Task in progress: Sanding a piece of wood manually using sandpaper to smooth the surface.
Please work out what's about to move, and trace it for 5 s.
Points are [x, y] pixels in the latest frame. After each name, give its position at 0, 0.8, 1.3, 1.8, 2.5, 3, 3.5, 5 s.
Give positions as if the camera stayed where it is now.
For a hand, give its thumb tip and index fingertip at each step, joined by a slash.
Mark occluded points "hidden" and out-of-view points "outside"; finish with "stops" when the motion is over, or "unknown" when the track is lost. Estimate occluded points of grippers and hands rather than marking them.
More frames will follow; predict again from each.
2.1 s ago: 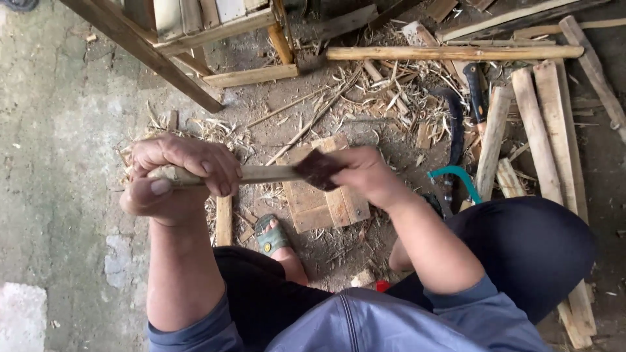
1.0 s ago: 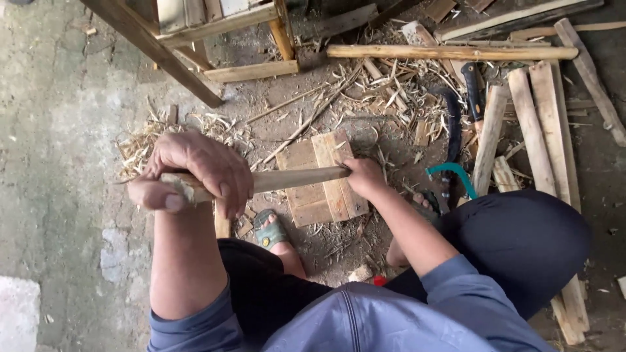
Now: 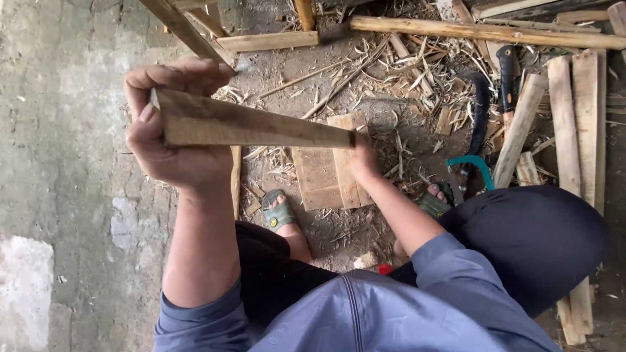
flat wooden slat: [252, 126] [248, 126] [262, 124] [267, 127] [257, 123] [231, 144] stops
reddish sandpaper piece: [354, 139] [357, 138] [363, 127] [324, 118] [356, 121] [355, 127] [344, 130] [283, 136]
left hand: [161, 111]/[172, 79] [127, 107]/[143, 75] [174, 105]/[192, 111] [153, 87]/[180, 100] [184, 95]/[140, 49] [169, 112]/[148, 124] [140, 126]/[152, 119] [111, 133]/[139, 141]
right hand: [353, 147]/[348, 133] [353, 138]/[347, 143] [363, 142]/[358, 128] [317, 119]/[311, 102] [355, 126]/[351, 113] [347, 138]/[351, 113] [344, 140]/[342, 119] [289, 153]/[277, 118]

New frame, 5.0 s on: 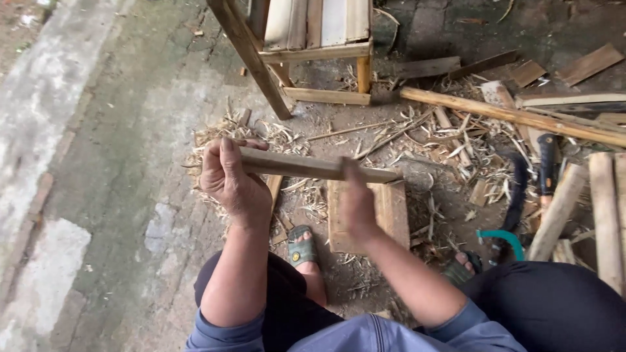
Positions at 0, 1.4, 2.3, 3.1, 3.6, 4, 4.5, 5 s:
flat wooden slat: [313, 168] [315, 169] [318, 170] [338, 164] [333, 171] [331, 174] [332, 174] [324, 168]
reddish sandpaper piece: [343, 168] [406, 182] [414, 183] [307, 155] [361, 165] [351, 167] [340, 164] [329, 161]
left hand: [224, 140]/[240, 150] [219, 134]/[225, 143] [218, 136]/[225, 147] [229, 135]/[236, 144] [241, 136]/[245, 147] [237, 135]/[244, 145] [246, 139]/[247, 149] [241, 140]/[241, 148]
right hand: [346, 185]/[342, 152] [404, 190]/[406, 179] [409, 195]/[414, 178] [319, 169]/[301, 149] [363, 172]/[354, 159] [360, 168]/[349, 159] [403, 186]/[399, 165] [345, 179]/[330, 159]

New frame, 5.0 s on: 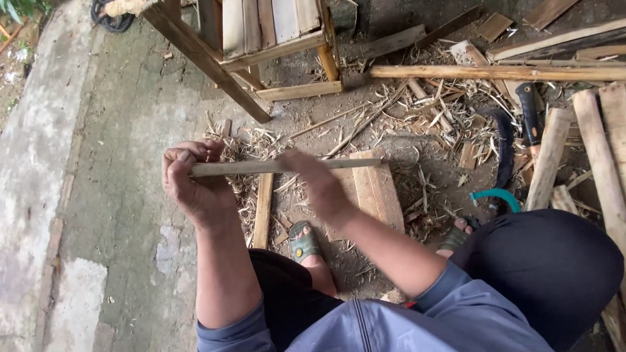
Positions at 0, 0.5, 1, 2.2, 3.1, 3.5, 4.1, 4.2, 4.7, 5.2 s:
flat wooden slat: [274, 166] [281, 172] [267, 177] [270, 167] [238, 181] [214, 188] [206, 192] [207, 193] [210, 204] [163, 167]
reddish sandpaper piece: [285, 159] [352, 164] [350, 167] [366, 152] [348, 162] [355, 150] [340, 151] [342, 152] [392, 142] [339, 147]
left hand: [184, 154]/[186, 162] [180, 162]/[182, 170] [182, 162]/[179, 167] [176, 151]/[187, 128] [164, 152]/[168, 141] [162, 153]/[159, 145] [165, 148]/[160, 141] [164, 149]/[159, 140] [161, 150]/[157, 141] [159, 152]/[152, 145]
right hand: [304, 173]/[286, 157] [351, 163]/[341, 160] [349, 167]/[340, 160] [369, 155]/[372, 137] [349, 180]/[353, 177] [353, 173]/[349, 159] [343, 166]/[344, 171] [346, 167]/[345, 171] [383, 162]/[390, 168] [334, 167]/[344, 168]

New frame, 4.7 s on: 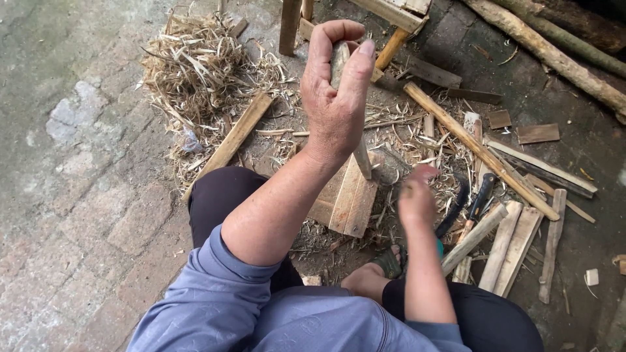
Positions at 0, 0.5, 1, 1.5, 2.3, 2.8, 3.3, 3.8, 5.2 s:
flat wooden slat: [360, 152] [337, 67] [336, 66] [330, 63] [333, 62] [333, 63] [343, 110] [394, 131] [407, 142]
reddish sandpaper piece: [423, 175] [383, 149] [385, 152] [385, 149] [385, 157] [380, 154] [430, 178] [426, 169] [362, 135]
left hand: [367, 49]/[360, 32] [365, 51]/[356, 32] [362, 50]/[353, 32] [356, 50]/[347, 31] [357, 50]/[351, 30] [359, 51]/[353, 33] [343, 64]/[356, 11] [382, 69]/[382, 68] [377, 65]/[384, 68]
right hand: [404, 186]/[404, 193] [365, 163]/[371, 169] [378, 165]/[376, 167] [366, 167]/[372, 166] [369, 175]/[375, 175] [367, 166]/[370, 172] [409, 187]/[417, 175] [419, 185]/[433, 175] [368, 150]/[368, 122]

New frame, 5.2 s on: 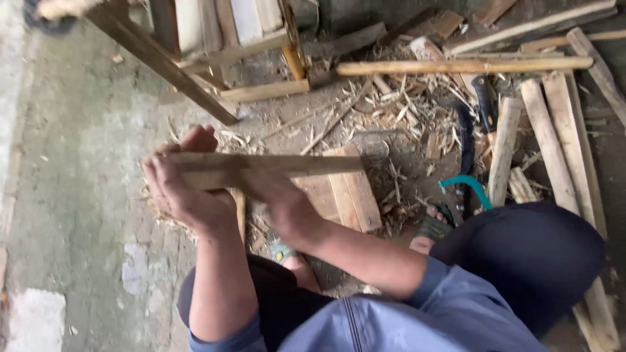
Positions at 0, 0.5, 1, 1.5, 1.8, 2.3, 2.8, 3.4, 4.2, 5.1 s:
flat wooden slat: [259, 166] [263, 163] [260, 157] [263, 164] [253, 167] [270, 174] [275, 165] [278, 177] [276, 188] [275, 185]
reddish sandpaper piece: [245, 176] [381, 162] [296, 151] [358, 164] [333, 166] [360, 168] [323, 156] [316, 169] [365, 174] [352, 182]
left hand: [154, 155]/[175, 142] [142, 155]/[167, 137] [141, 151]/[160, 133] [145, 153]/[161, 131] [152, 159]/[160, 131] [155, 169]/[173, 150] [175, 171]/[192, 155] [202, 201]/[226, 195] [195, 215]/[221, 200] [172, 179]/[201, 179]
right hand: [259, 183]/[244, 162] [378, 178]/[380, 164] [311, 177]/[300, 166] [351, 170]/[352, 156] [340, 164]/[333, 152] [365, 168]/[349, 156] [333, 168]/[314, 153] [335, 186]/[312, 168] [367, 183]/[361, 169] [352, 192]/[342, 178]

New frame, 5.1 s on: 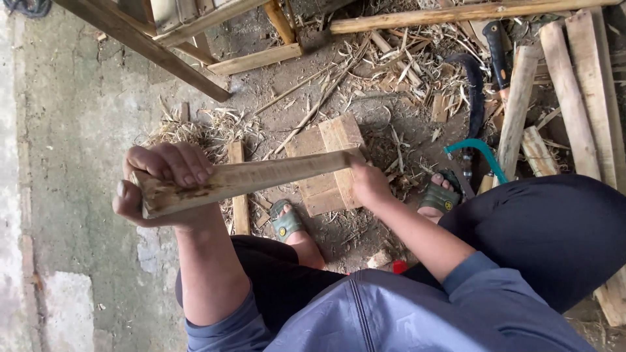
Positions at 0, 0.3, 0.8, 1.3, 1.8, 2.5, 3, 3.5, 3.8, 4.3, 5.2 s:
flat wooden slat: [249, 177] [253, 172] [242, 165] [253, 163] [266, 159] [204, 151] [241, 156] [244, 141] [237, 161] [227, 158] [242, 159]
reddish sandpaper piece: [350, 158] [287, 167] [316, 148] [371, 154] [183, 163] [150, 113] [322, 145] [373, 155] hidden hidden [224, 171]
left hand: [128, 184]/[162, 180] [128, 180]/[162, 175] [115, 183]/[120, 110] [176, 168]/[118, 102] [125, 200]/[122, 104] [163, 143]/[159, 124] [159, 130]/[155, 123] [122, 132]/[127, 122] [104, 154]/[111, 145] [104, 154]/[104, 155] [122, 190]/[120, 130]
right hand: [351, 170]/[340, 155] [298, 186]/[290, 169] [322, 161]/[309, 136] [374, 157]/[373, 147] [193, 192]/[175, 178] [222, 128]/[147, 120] [349, 154]/[338, 120] [382, 159]/[378, 152] [361, 146]/[349, 115] [341, 151]/[335, 150] [245, 191]/[231, 179]

